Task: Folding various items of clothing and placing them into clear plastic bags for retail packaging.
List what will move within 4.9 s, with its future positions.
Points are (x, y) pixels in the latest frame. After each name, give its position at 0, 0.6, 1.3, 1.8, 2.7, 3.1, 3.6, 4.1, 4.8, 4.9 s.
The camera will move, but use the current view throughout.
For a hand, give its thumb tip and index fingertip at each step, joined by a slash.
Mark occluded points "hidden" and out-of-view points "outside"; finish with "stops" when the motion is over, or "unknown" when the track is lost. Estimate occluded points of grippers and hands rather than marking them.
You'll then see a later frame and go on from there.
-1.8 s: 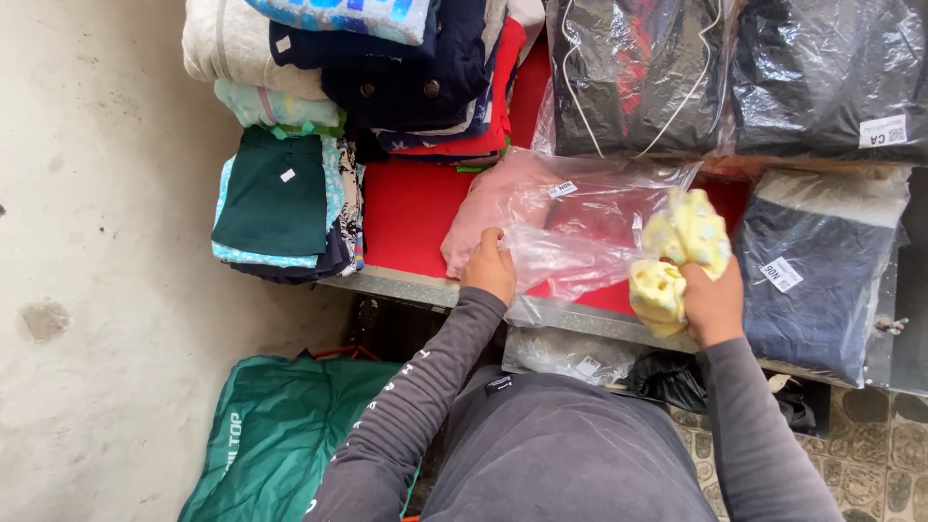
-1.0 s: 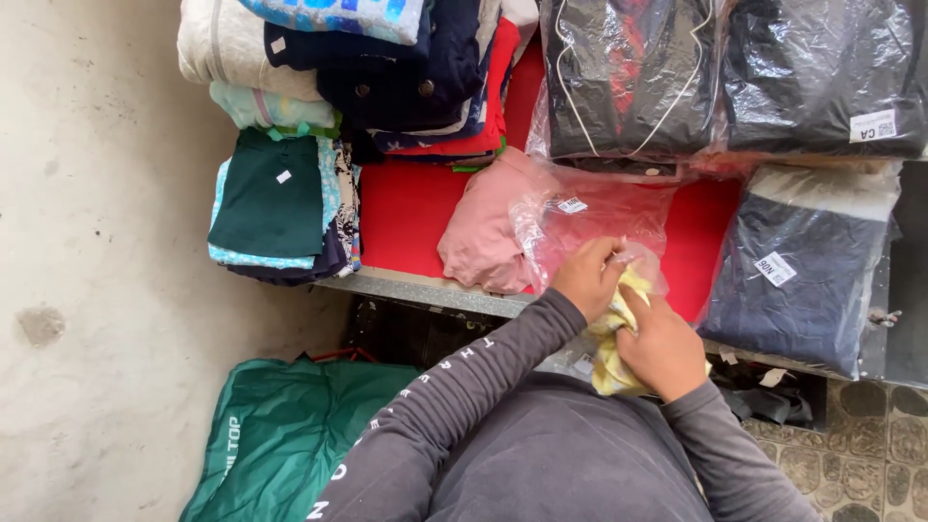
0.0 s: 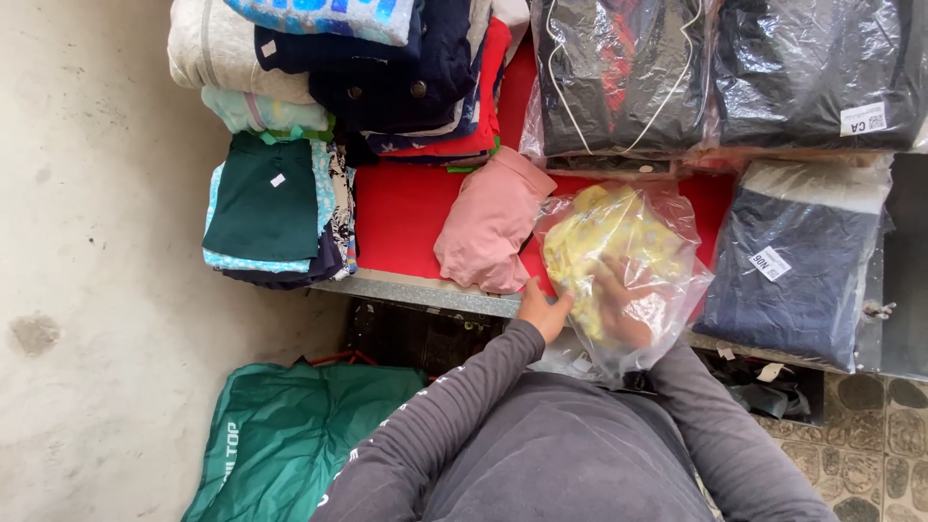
yellow patterned garment: (609, 249) (595, 241) (606, 243) (599, 246) (597, 247) (666, 228) (612, 249) (599, 254) (600, 239) (600, 241)
clear plastic bag: (621, 273) (616, 276) (609, 279) (596, 278) (602, 283) (658, 269) (600, 286) (596, 275) stops
left hand: (572, 297)/(540, 279) (569, 308)/(541, 282) (595, 307)/(588, 257) (562, 250)/(543, 209) (607, 287)/(584, 263) (550, 238)/(570, 256) (545, 314)/(531, 295) (562, 322)/(542, 311) (598, 320)/(597, 298) (606, 329)/(605, 305)
right hand: (647, 344)/(659, 338) (593, 310)/(604, 300) (608, 399)/(608, 379) (600, 286)/(610, 254) (629, 267)/(652, 265) (562, 258)/(591, 227) (599, 338)/(625, 277) (632, 318)/(641, 339) (614, 303)/(616, 278) (626, 295)/(635, 275)

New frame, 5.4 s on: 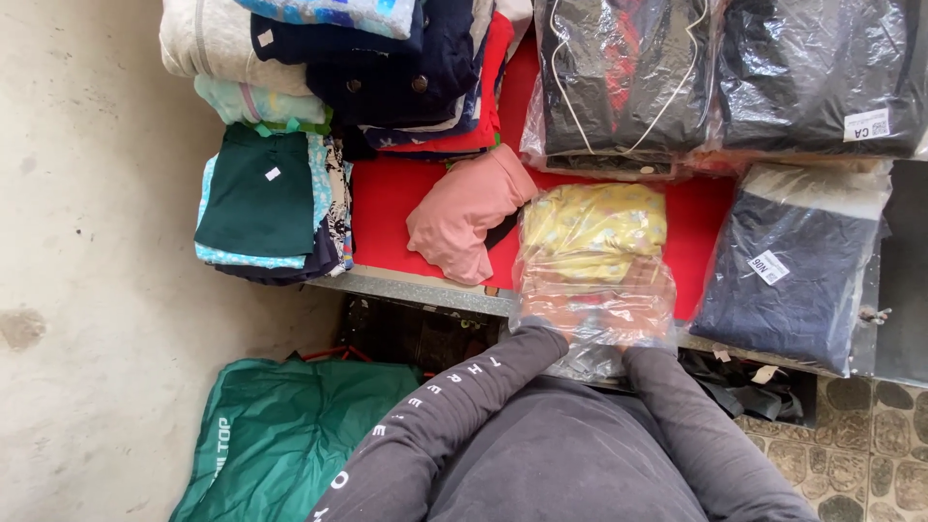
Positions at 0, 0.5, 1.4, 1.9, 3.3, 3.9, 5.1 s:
yellow patterned garment: (594, 235) (592, 245) (574, 275) (574, 274) (575, 267) (574, 270) (649, 255)
clear plastic bag: (594, 271) (586, 288) (576, 293) (574, 276) (575, 267) (571, 272) (649, 255)
left hand: (590, 334)/(587, 303) (546, 299)/(545, 293) (517, 304)/(499, 326) (499, 245)/(497, 247) (551, 261)/(558, 236) (528, 260)/(535, 224) (481, 256)/(463, 208)
right hand: (610, 290)/(638, 262) (638, 300)/(622, 299) (650, 351)/(638, 334) (674, 259)/(663, 262) (594, 258)/(594, 230) (616, 270)/(654, 237) (601, 288)/(626, 256)

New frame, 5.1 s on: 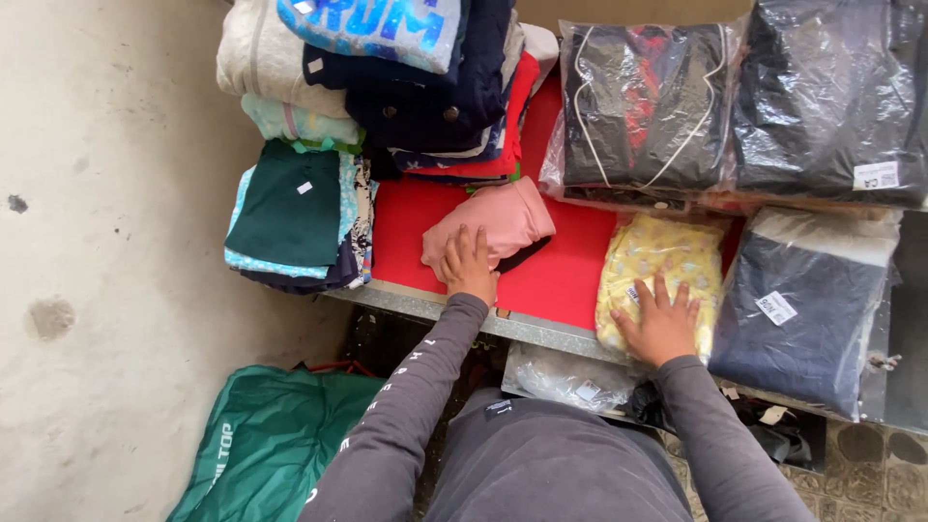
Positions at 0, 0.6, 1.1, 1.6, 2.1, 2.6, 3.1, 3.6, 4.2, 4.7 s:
yellow patterned garment: (660, 283) (677, 288) (693, 282) (682, 273) (668, 278) (678, 278) (635, 261) (726, 253) (709, 283) (709, 283)
clear plastic bag: (660, 283) (681, 290) (699, 285) (686, 278) (669, 282) (678, 284) (635, 265) (723, 258) (703, 285) (703, 285)
bagged navy and grey clothes: (803, 307) (811, 308) (807, 303) (786, 295) (767, 303) (787, 326) (688, 301) (777, 315) (818, 321) (818, 321)
pink garment: (489, 228) (483, 239) (483, 239) (483, 239) (483, 239) (483, 239) (483, 239) (483, 239) (484, 236) (544, 245)
black garment: (522, 255) (524, 256) (524, 256) (524, 256) (524, 256) (524, 256) (524, 256) (524, 256) (539, 244) (571, 273)
left hand: (495, 275)/(481, 228) (668, 316)/(635, 287) (712, 307)/(695, 266) (692, 301)/(683, 280) (645, 314)/(605, 265) (667, 330)/(616, 262) (622, 264)/(614, 265) (771, 278)/(730, 288) (529, 255)/(509, 206) (524, 249)/(528, 235)
right hand: (612, 313)/(637, 283) (723, 333)/(777, 295) (814, 321)/(892, 323) (776, 303)/(839, 328) (761, 302)/(815, 322) (795, 333)/(801, 328) (693, 306)/(698, 300) (788, 316)/(881, 299) (728, 323)/(714, 284) (582, 263)/(620, 250)

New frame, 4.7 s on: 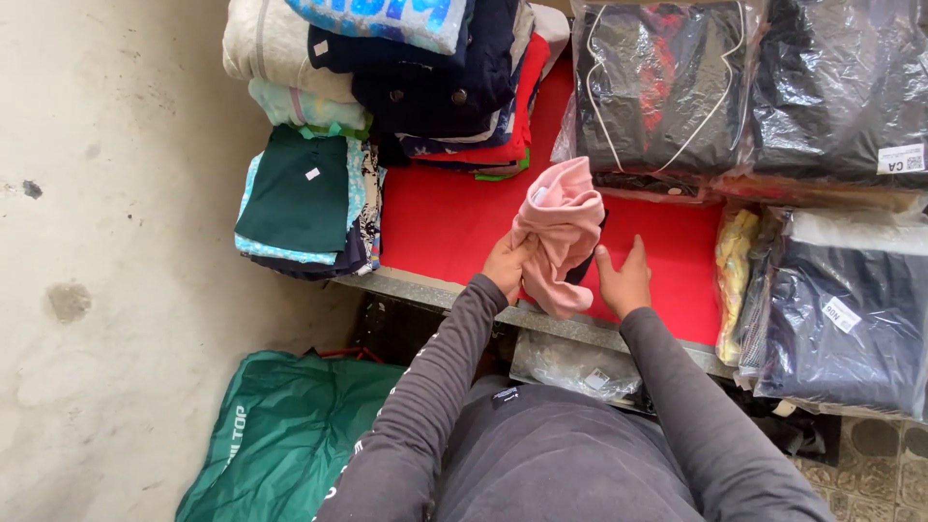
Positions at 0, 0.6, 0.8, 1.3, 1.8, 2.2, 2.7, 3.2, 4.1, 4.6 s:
pink garment: (558, 232) (478, 262) (514, 259) (554, 263) (549, 253) (600, 254) (600, 260) (602, 255) (606, 267) (606, 267)
black garment: (586, 261) (577, 240) (647, 247) (611, 235) (601, 271) hidden hidden hidden hidden hidden
clear plastic bag: hidden hidden hidden hidden hidden hidden hidden hidden (577, 370) (625, 302)
left hand: (538, 236)/(541, 222) (462, 280)/(455, 260) (497, 289)/(490, 266) (523, 275)/(523, 275) (541, 277)/(537, 267) (564, 250)/(553, 254) (560, 261)/(557, 258) (563, 273)/(573, 254) (563, 361)/(560, 361) (564, 316)/(566, 286)
right hand: (597, 250)/(636, 238) (598, 239)/(611, 233) (652, 242)/(683, 238) (589, 278)/(593, 244) (561, 296)/(559, 256) (638, 242)/(636, 233) (634, 260)/(642, 258) (596, 281)/(606, 250) (584, 377)/(577, 349) (656, 277)/(657, 286)

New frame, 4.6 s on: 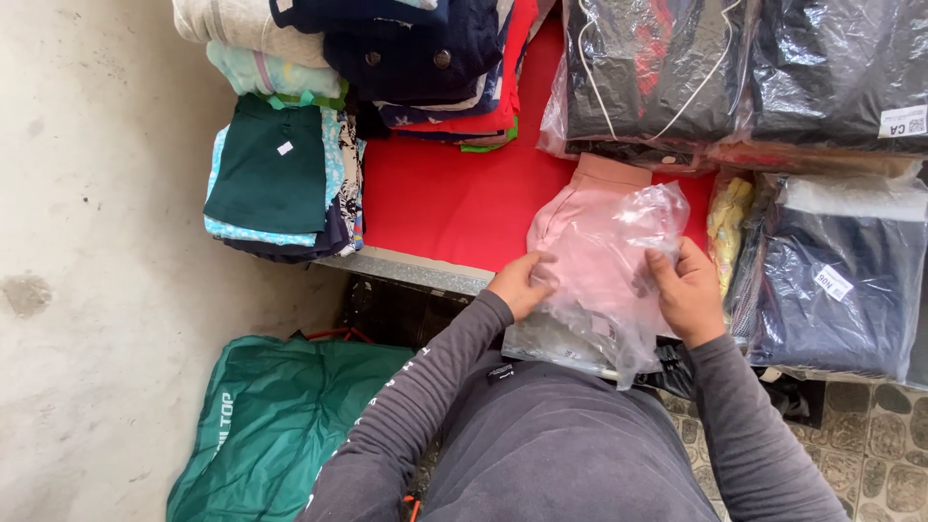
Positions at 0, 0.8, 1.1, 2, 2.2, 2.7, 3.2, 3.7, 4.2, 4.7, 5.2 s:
pink garment: (597, 236) (597, 236) (597, 236) (597, 236) (597, 236) (597, 236) (597, 236) (610, 241) (649, 235) (625, 277) (620, 272)
clear plastic bag: (616, 276) (572, 260) (583, 248) (564, 250) (554, 235) (539, 227) (527, 224) (496, 212) (525, 219) (529, 207) (558, 214)
left hand: (554, 291)/(556, 261) (489, 237)/(477, 206) (512, 252)/(477, 230) (571, 270)/(543, 234) (553, 270)/(538, 225) (535, 264)/(535, 234) (561, 269)/(571, 245) (500, 223)/(492, 229) (544, 254)/(541, 236) (556, 241)/(572, 224) (618, 298)/(645, 294)
right hand: (650, 249)/(650, 258) (662, 258)/(673, 252) (648, 285)/(648, 294) (686, 254)/(684, 262) (673, 255)/(671, 262) (676, 251)/(672, 259) (681, 244)/(671, 242) (624, 245)/(653, 231) (622, 256)/(680, 202) (615, 316)/(652, 244) (617, 298)/(635, 277)

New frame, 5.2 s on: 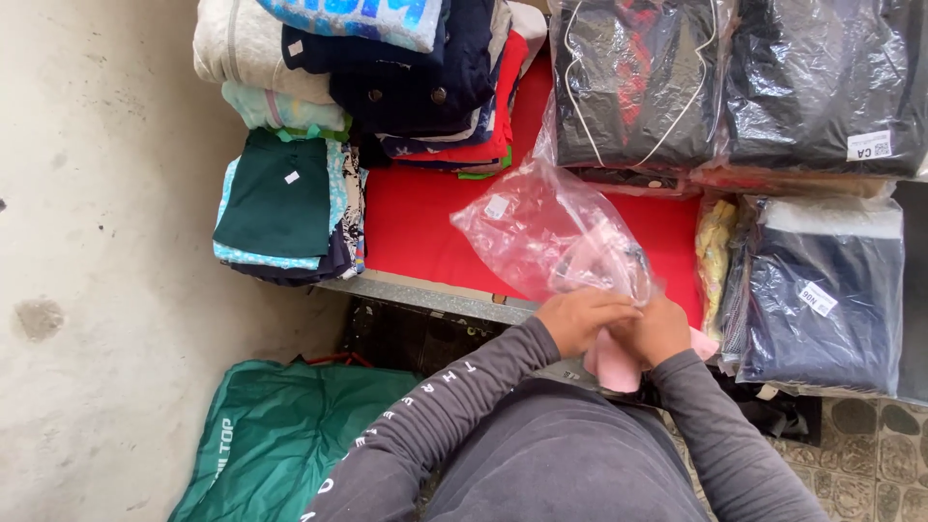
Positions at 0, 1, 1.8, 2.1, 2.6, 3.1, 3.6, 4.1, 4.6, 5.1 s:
pink garment: (612, 290) (628, 296) (633, 272) (636, 266) (629, 253) (595, 253) (593, 263) (586, 245) (587, 250) (597, 266)
black garment: hidden hidden hidden hidden (593, 289) (548, 285) (538, 272) (531, 251) (530, 260) hidden
clear plastic bag: (551, 235) (610, 253) (620, 249) (624, 246) (609, 244) (591, 249) (589, 258) (588, 248) (586, 250) (592, 267)
left hand: (611, 315)/(636, 311) (575, 311)/(568, 301) (563, 302)/(562, 304) (580, 303)/(576, 305) (577, 317)/(571, 315) (554, 309)/(541, 278) (574, 341)/(554, 346) (581, 284)/(579, 261) (589, 265)/(577, 252) (574, 285)/(555, 247)
right hand: (612, 317)/(629, 296) (621, 299)/(641, 296) (604, 303)/(637, 308) (594, 325)/(610, 315) (607, 299)/(619, 306) (572, 283)/(577, 261) (556, 298)/(564, 269) (589, 290)/(590, 255) (589, 295)/(589, 273) (560, 325)/(585, 287)

